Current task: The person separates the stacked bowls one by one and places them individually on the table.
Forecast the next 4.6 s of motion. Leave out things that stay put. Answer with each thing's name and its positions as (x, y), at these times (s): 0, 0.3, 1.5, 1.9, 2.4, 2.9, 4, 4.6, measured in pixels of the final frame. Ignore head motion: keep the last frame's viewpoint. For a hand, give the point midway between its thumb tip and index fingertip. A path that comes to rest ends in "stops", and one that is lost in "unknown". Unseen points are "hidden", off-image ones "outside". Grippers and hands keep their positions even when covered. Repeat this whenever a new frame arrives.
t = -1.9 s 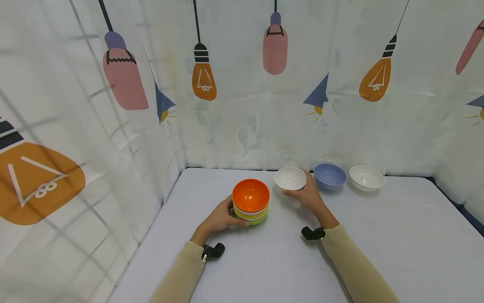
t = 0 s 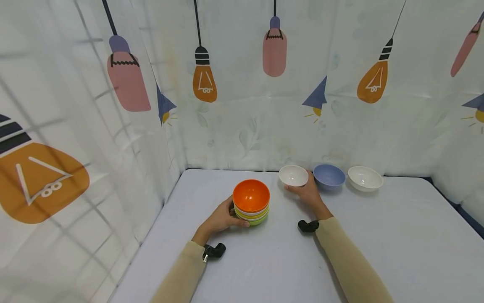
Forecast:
right hand: (288, 179) (289, 178) (289, 179) (295, 184) (292, 185) (263, 189) (246, 197) (245, 197)

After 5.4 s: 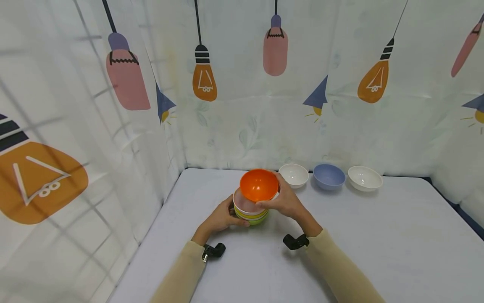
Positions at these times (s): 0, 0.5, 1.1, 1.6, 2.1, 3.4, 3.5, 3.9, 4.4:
orange bowl: (259, 186) (263, 184) (280, 188) (301, 193) (319, 201) (363, 204) (366, 204) (377, 204) (383, 204)
right hand: (253, 187) (259, 184) (275, 188) (297, 194) (313, 202) (361, 205) (364, 206) (375, 208) (383, 208)

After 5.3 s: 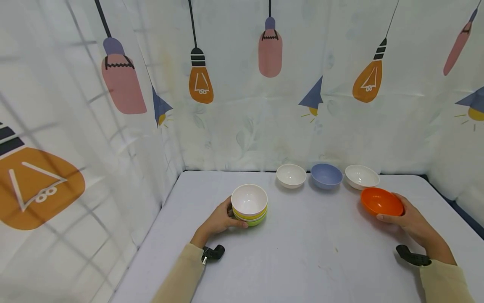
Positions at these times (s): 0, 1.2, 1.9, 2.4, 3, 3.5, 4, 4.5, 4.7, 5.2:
right hand: (383, 205) (390, 200) (338, 192) (285, 205) (260, 204) (253, 202) (248, 201) stops

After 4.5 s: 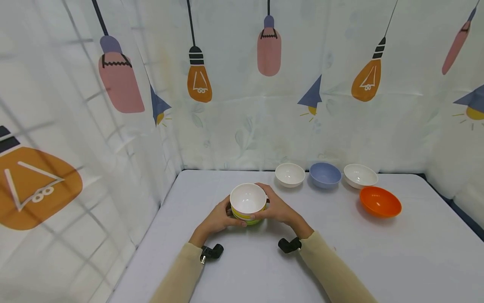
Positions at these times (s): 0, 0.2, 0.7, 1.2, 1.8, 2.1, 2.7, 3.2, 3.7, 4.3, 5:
white bowl: (248, 199) (248, 198) (248, 199) (251, 194) (259, 187) (263, 184) (271, 181) (280, 182) (297, 192) (314, 199) (327, 199)
right hand: (244, 201) (244, 201) (243, 201) (247, 196) (254, 189) (258, 187) (267, 182) (276, 183) (294, 193) (310, 200) (324, 201)

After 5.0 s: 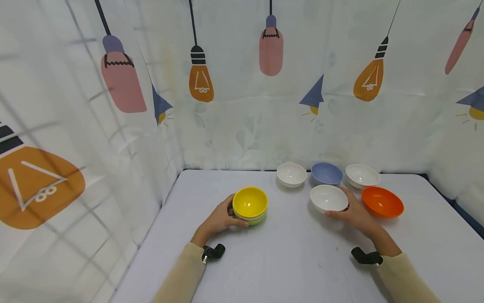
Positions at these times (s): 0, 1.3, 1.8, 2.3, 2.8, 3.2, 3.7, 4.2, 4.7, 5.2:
right hand: (326, 201) (333, 204) (333, 203) (333, 203) (333, 203) (335, 202) (335, 194) (310, 200) (270, 208) (254, 205)

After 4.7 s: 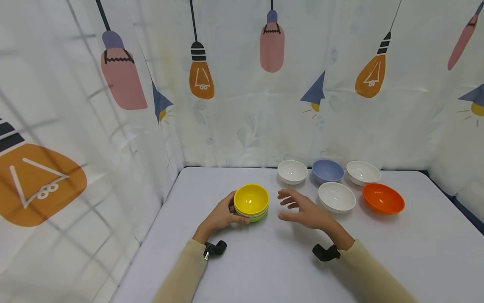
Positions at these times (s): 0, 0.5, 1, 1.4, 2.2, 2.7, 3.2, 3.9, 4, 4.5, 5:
yellow bowl: (251, 199) (251, 199) (251, 199) (251, 200) (252, 200) (252, 199) (257, 189) (270, 180) (271, 180) (280, 184) (287, 192)
right hand: (272, 205) (255, 202) (249, 201) (247, 200) (246, 201) (246, 200) (252, 191) (264, 182) (266, 182) (275, 186) (282, 194)

